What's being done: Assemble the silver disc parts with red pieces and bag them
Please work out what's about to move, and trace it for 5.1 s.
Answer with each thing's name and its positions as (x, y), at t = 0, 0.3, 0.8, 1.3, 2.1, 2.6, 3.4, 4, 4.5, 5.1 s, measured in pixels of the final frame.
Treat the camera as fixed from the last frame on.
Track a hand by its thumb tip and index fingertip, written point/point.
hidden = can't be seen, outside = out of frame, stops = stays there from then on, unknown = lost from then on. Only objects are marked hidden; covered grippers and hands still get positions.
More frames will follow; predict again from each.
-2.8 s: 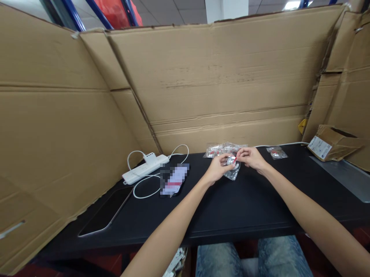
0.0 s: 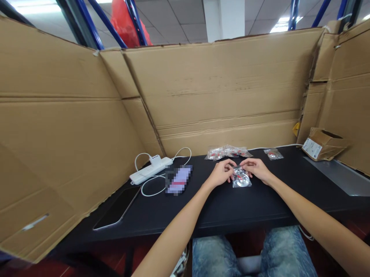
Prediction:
clear bag of assembled silver discs: (241, 177) (241, 178) (240, 178) (240, 178) (239, 177) (239, 179) (239, 178) (242, 178) (247, 185) (249, 189)
left hand: (235, 172)/(237, 167) (234, 172)/(236, 166) (235, 168)/(236, 166) (235, 167)/(237, 168) (231, 169)/(235, 168) (234, 170)/(236, 164) (236, 170)/(236, 173) (236, 170)/(236, 172) (242, 176)/(244, 178) (243, 180)/(245, 182)
right hand: (242, 167)/(241, 164) (242, 167)/(239, 163) (241, 167)/(239, 164) (242, 166)/(239, 164) (241, 165)/(239, 165) (239, 169)/(240, 170) (238, 169)/(241, 170) (242, 169)/(243, 169) (248, 175)/(249, 175) (251, 181)/(252, 178)

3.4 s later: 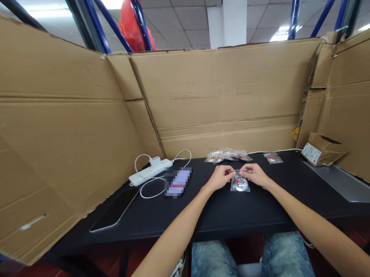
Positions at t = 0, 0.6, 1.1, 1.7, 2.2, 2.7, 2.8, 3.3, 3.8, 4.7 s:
clear bag of assembled silver discs: (239, 182) (243, 184) (250, 196) (253, 203) (254, 207) (254, 207) (254, 206) (254, 206) (247, 189) (231, 169)
left hand: (236, 173)/(236, 176) (236, 173)/(236, 176) (242, 179)/(244, 182) (243, 184)/(245, 186) (245, 186)/(247, 188) (244, 187)/(245, 189) (245, 187)/(246, 190) (245, 188)/(245, 191) (240, 181)/(240, 185) (234, 169)/(232, 176)
right hand: (238, 173)/(241, 174) (242, 172)/(243, 172) (248, 178)/(249, 178) (251, 184)/(252, 182) (252, 189)/(253, 186) (250, 186)/(252, 186) (251, 186)/(253, 186) (246, 190)/(249, 189) (246, 181)/(246, 182) (239, 170)/(238, 174)

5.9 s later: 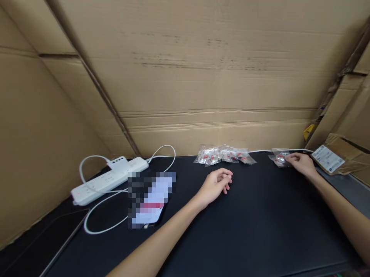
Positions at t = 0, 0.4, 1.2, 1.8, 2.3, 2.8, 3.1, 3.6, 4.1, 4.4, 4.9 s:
clear plastic zip bag: hidden hidden (247, 158) (231, 177) (235, 181) (235, 174) (232, 177) (232, 173) (234, 174) (226, 170) (217, 180)
clear bag of silver and red parts: (244, 158) (244, 158) (250, 160) (249, 164) stops
silver disc with red center: hidden hidden hidden hidden hidden hidden hidden (229, 173) (234, 173) (248, 167) (244, 174)
left hand: (232, 176)/(233, 176) (232, 177)/(233, 177) (234, 176)/(233, 182) (234, 174)/(233, 165) (238, 182)/(240, 170) (234, 176)/(231, 172) (228, 170)/(225, 177) (230, 170)/(230, 167) (230, 173)/(229, 168) (215, 161)/(217, 165) (205, 168)/(207, 170)
right hand: (285, 157)/(288, 157) (283, 157)/(284, 155) (253, 163)/(250, 160) (239, 189)/(232, 182) (240, 179)/(234, 172) (243, 174)/(243, 175) (243, 174)/(238, 173) (240, 174)/(234, 174) (241, 172)/(238, 175) (251, 162)/(252, 167) (245, 166)/(246, 173)

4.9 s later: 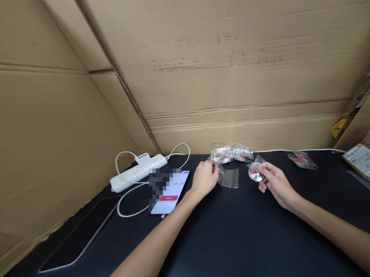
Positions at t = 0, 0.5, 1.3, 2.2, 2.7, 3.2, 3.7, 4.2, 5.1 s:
clear plastic zip bag: (228, 178) (220, 171) stops
silver disc with red center: hidden (249, 185) (234, 180) (243, 190) (249, 181) (244, 175) (246, 178) stops
silver disc with red center: (257, 173) (254, 182) (253, 185) (256, 185) stops
small red piece: hidden hidden hidden hidden (252, 181) (255, 168) (250, 174) (253, 177) (253, 180)
left hand: (217, 166)/(219, 168) (253, 188)/(255, 176) (240, 168)/(245, 166) (248, 172)/(256, 183) (250, 176)/(252, 176) (245, 170)/(248, 165) (247, 173)/(253, 170) (246, 173)/(251, 168) (249, 177)/(254, 170)
right hand: (258, 165)/(260, 173) (250, 177)/(253, 179) (252, 181)/(252, 182) (247, 192)/(243, 195) (255, 174)/(255, 180) (257, 169)/(259, 171) (253, 175)/(251, 172) (250, 179)/(248, 176) (249, 182)/(246, 180)

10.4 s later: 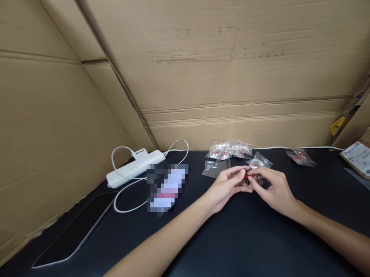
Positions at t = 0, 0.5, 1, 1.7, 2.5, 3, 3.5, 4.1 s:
silver disc with red center: (246, 177) (246, 179) (246, 179) (245, 179) (241, 183) (241, 187) stops
silver disc with red center: (257, 181) (257, 181) (257, 181) (254, 181) (254, 175) (248, 172) (246, 175) (247, 176)
small red piece: (249, 176) hidden hidden hidden (242, 185) stops
small red piece: hidden hidden hidden hidden (256, 176) (247, 171) (246, 175) (244, 181)
left hand: (247, 170)/(253, 168) (249, 173)/(252, 170) (248, 172)/(252, 170) (250, 179)/(250, 172) (246, 191)/(245, 175) (247, 174)/(249, 167) (250, 176)/(250, 175) (257, 185)/(256, 166)
right hand: (252, 178)/(248, 177) (249, 181)/(247, 181) (249, 179)/(245, 181) (254, 172)/(251, 173) (254, 171)/(255, 170) (251, 172)/(253, 170) (252, 179)/(245, 178) (251, 177)/(252, 178)

